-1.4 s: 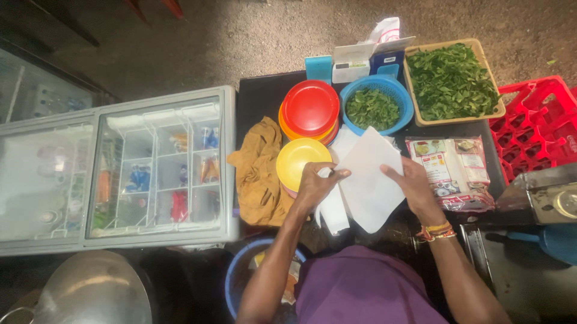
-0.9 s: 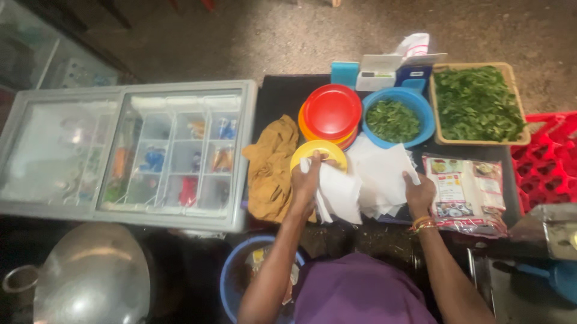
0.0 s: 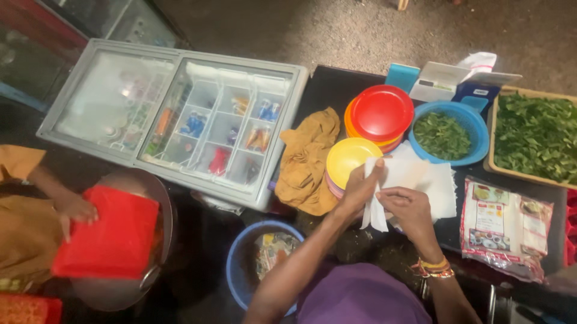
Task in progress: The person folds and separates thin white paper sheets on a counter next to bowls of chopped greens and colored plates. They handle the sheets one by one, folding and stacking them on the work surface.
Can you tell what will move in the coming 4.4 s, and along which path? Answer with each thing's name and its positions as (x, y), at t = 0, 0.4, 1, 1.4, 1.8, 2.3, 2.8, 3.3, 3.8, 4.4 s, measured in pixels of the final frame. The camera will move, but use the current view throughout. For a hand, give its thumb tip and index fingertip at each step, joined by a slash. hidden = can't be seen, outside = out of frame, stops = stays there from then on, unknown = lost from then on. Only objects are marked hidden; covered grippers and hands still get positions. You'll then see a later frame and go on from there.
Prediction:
bunch of white paper sheets: (374, 196) (386, 205) (396, 203) (355, 183) (360, 187) (397, 205) (403, 209) (353, 183) (373, 194) (373, 199)
white paper sheet: hidden hidden hidden (533, 186) (429, 194) (439, 192) (439, 192) (439, 192) hidden hidden
white paper sheet: hidden hidden hidden hidden hidden hidden hidden (478, 188) (422, 202) hidden
left hand: (378, 160)/(385, 167) (382, 169)/(404, 170) (380, 170)/(394, 170) (329, 158)/(342, 156) (335, 164)/(347, 166) (392, 173)/(406, 169) (384, 172)/(398, 173) (328, 158)/(347, 160) (359, 168)/(371, 168) (345, 170)/(361, 169)
right hand: (380, 197)/(378, 193) (392, 197)/(390, 193) (407, 196)/(410, 198) (537, 212)/(534, 203) (404, 207)/(406, 193) (396, 201)/(395, 198) (411, 202)/(418, 201) (468, 197)/(472, 197) (412, 195)/(409, 187) (482, 195)/(478, 191)

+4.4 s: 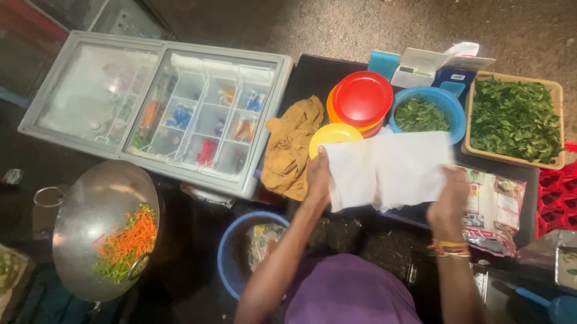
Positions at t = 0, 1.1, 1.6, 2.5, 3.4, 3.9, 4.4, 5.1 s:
bunch of white paper sheets: (350, 175) (361, 165) (388, 169) (402, 171) (389, 178) (401, 210) (398, 152) (383, 153)
white paper sheet: hidden hidden hidden hidden hidden hidden (495, 172) (403, 171)
left hand: (322, 147)/(338, 146) (377, 192)/(373, 184) (377, 188)/(365, 183) (401, 153)/(399, 130) (411, 150)/(396, 148) (422, 156)/(409, 168) (383, 109)/(377, 127) (394, 117)/(388, 129)
right hand: (451, 168)/(448, 164) (384, 173)/(384, 181) (405, 171)/(402, 170) (409, 175)/(412, 166) (415, 168)/(422, 160) (411, 169)/(413, 164) (562, 168)/(554, 174) (375, 178)/(379, 170)

